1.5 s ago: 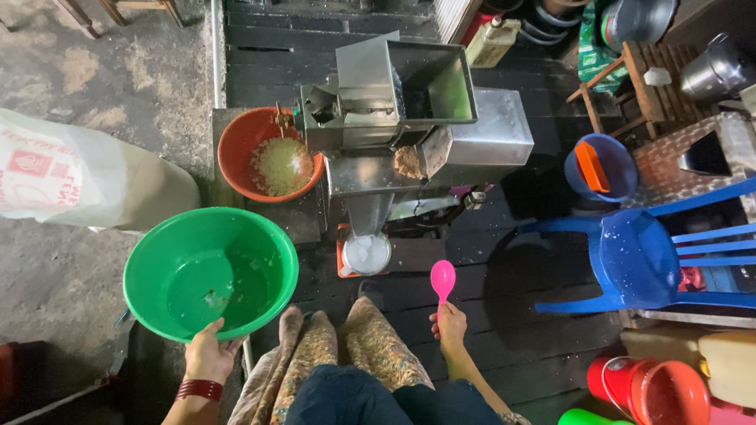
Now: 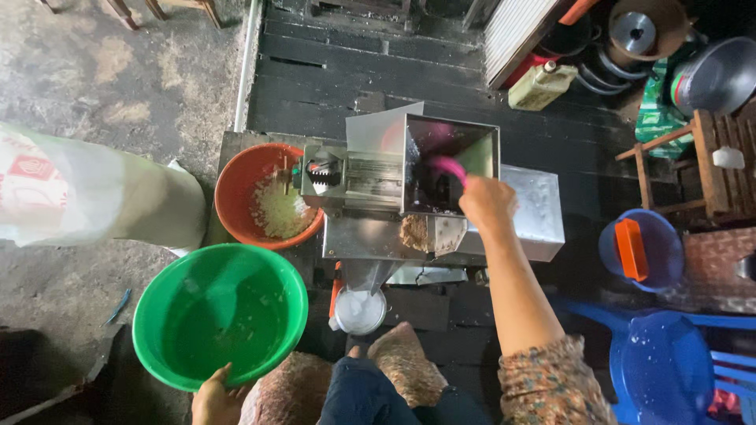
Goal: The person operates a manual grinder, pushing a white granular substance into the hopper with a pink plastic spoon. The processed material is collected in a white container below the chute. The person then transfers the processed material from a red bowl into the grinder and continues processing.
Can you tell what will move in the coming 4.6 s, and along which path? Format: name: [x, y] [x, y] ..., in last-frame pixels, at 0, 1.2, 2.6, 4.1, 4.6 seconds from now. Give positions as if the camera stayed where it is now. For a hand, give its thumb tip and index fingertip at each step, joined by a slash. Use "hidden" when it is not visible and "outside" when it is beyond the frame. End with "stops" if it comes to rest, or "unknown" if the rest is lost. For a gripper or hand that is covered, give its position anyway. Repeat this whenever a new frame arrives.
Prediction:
green plastic basin: [220, 316] [154, 259] [136, 267] [274, 215] [276, 241]
pink plastic spoon: [450, 169] [451, 242] [307, 286] outside outside
red plastic basin: [268, 195] [268, 195] [268, 195] [328, 375] outside
left hand: [227, 356]/[229, 350] [144, 307]/[153, 296] [121, 311]/[113, 299] [265, 244]/[222, 224] [326, 416]/[319, 412]
right hand: [471, 189]/[470, 186] [440, 275]/[441, 266] [288, 293]/[281, 304] outside outside

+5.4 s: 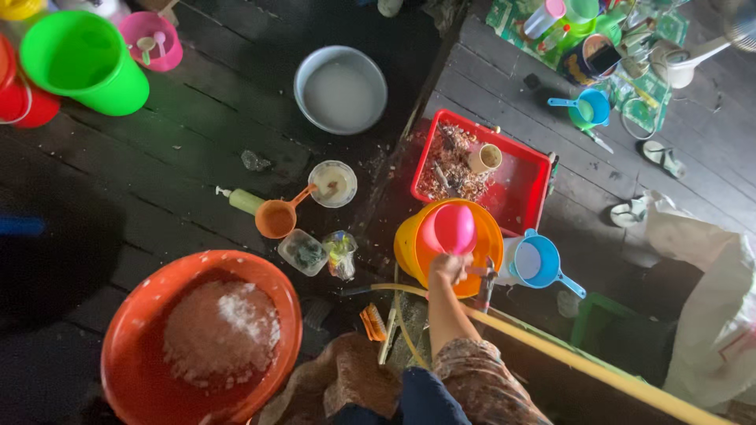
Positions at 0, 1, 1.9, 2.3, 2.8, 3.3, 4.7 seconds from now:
pink plastic spoon: [455, 233] [465, 246] [341, 241] [412, 213] [434, 229] [462, 232] [407, 227]
red plastic basin: [201, 340] [333, 227] [284, 244] [295, 250] [320, 253] [317, 248] [315, 244]
pink plastic water dipper: [444, 234] [457, 233] [335, 189] [407, 189] [429, 241] [436, 237] [391, 185]
left hand: [245, 393]/[248, 382] [320, 276]/[288, 257] [286, 290]/[262, 281] [304, 292]/[266, 303] [324, 279]/[291, 304] [325, 284]/[284, 295] [323, 289]/[291, 301]
right hand: [447, 242]/[451, 249] [441, 258]/[436, 268] [366, 234]/[362, 221] [404, 227]/[410, 235] [436, 225]/[436, 233] [444, 242]/[448, 247] [406, 236]/[409, 226]

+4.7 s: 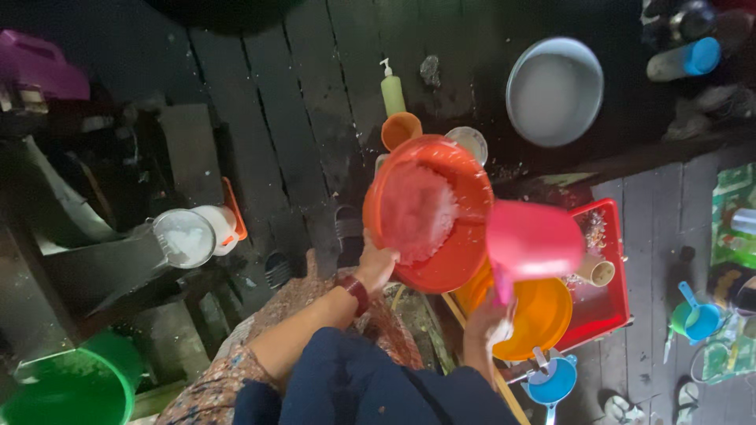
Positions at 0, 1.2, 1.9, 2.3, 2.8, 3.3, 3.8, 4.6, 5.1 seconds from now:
pink plastic spoon: [504, 281] [408, 105] outside outside outside outside outside outside outside
red plastic basin: [428, 214] [293, 170] outside outside outside outside outside outside outside
left hand: [397, 251]/[361, 226] [287, 245]/[290, 240] outside outside outside outside outside outside outside
right hand: [497, 286]/[506, 281] [378, 134]/[376, 123] outside outside outside outside outside outside outside

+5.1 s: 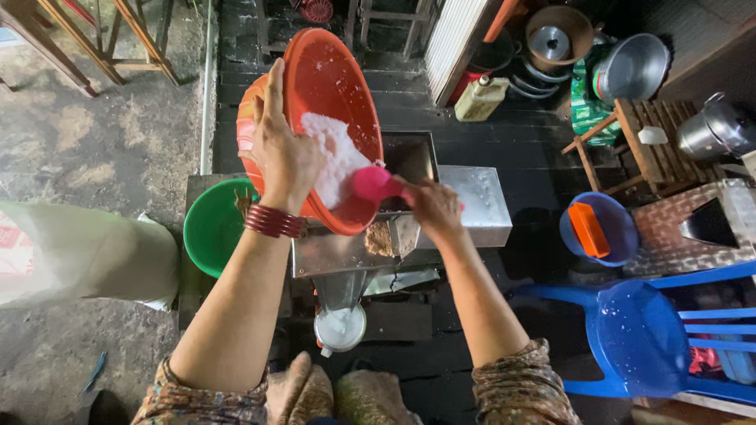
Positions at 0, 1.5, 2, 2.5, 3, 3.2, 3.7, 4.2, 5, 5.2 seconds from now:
pink plastic spoon: [378, 184] [382, 167] [366, 160] [413, 168] [417, 182] [418, 180] [410, 170] [389, 178] [387, 179] [389, 197]
red plastic basin: [317, 132] hidden [323, 152] [323, 158] [317, 147] [316, 146] [319, 138] [316, 131] [305, 132] [305, 129]
right hand: [406, 186]/[391, 182] [413, 163]/[400, 161] [396, 166]/[379, 151] [438, 195]/[433, 178] [433, 222]/[434, 193] [427, 219]/[430, 195] [428, 198]/[427, 180] [404, 179]/[396, 176] [408, 185]/[395, 188] [405, 190]/[398, 192]

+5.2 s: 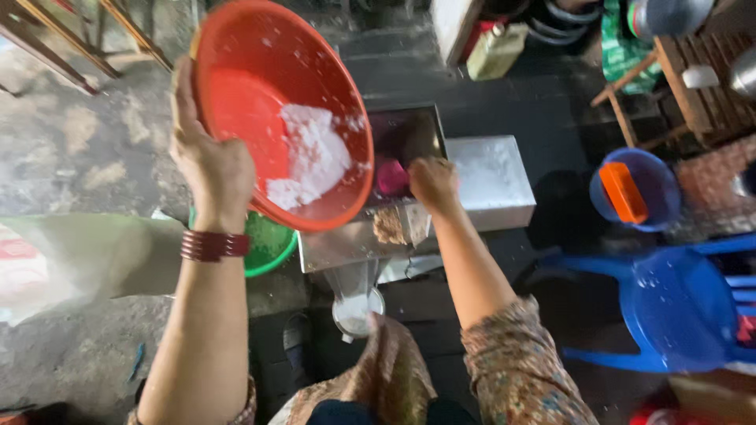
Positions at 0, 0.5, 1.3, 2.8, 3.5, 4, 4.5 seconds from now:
pink plastic spoon: [393, 177] [387, 184] [396, 150] [355, 164] [382, 129] [310, 160] [335, 178]
red plastic basin: [282, 114] [285, 116] [286, 114] [300, 110] [301, 109] [297, 106] [285, 119]
left hand: [222, 134]/[185, 55] [229, 131]/[195, 53] [229, 140]/[189, 58] [260, 124]/[223, 37] [280, 122]/[235, 36] [258, 119]/[226, 33] [236, 123]/[201, 48]
right hand: [411, 167]/[403, 170] [415, 175]/[408, 179] [415, 162]/[408, 162] [392, 168]/[374, 160] [415, 149]/[403, 125] [344, 178]/[344, 167] [379, 185]/[358, 171]

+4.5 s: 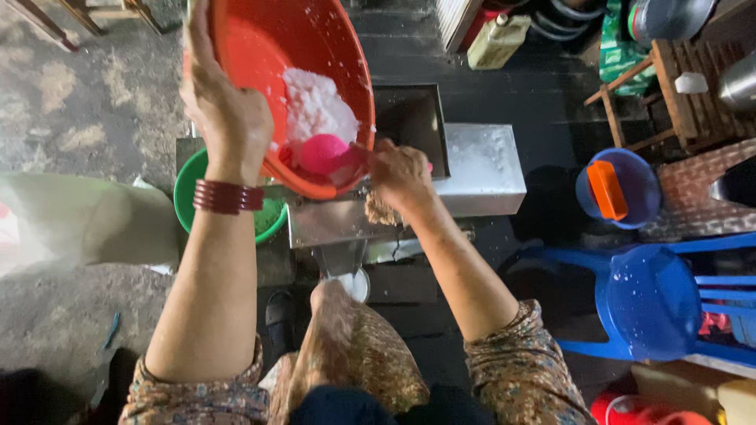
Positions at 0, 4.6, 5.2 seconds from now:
pink plastic spoon: [331, 153] [359, 115] [322, 50]
red plastic basin: [286, 85] [311, 112] [297, 82]
left hand: [233, 85]/outside [249, 82]/[235, 55] [272, 91]/[234, 4]
right hand: [375, 164]/[355, 148] [394, 117]/[374, 106] [356, 89]/[346, 33]

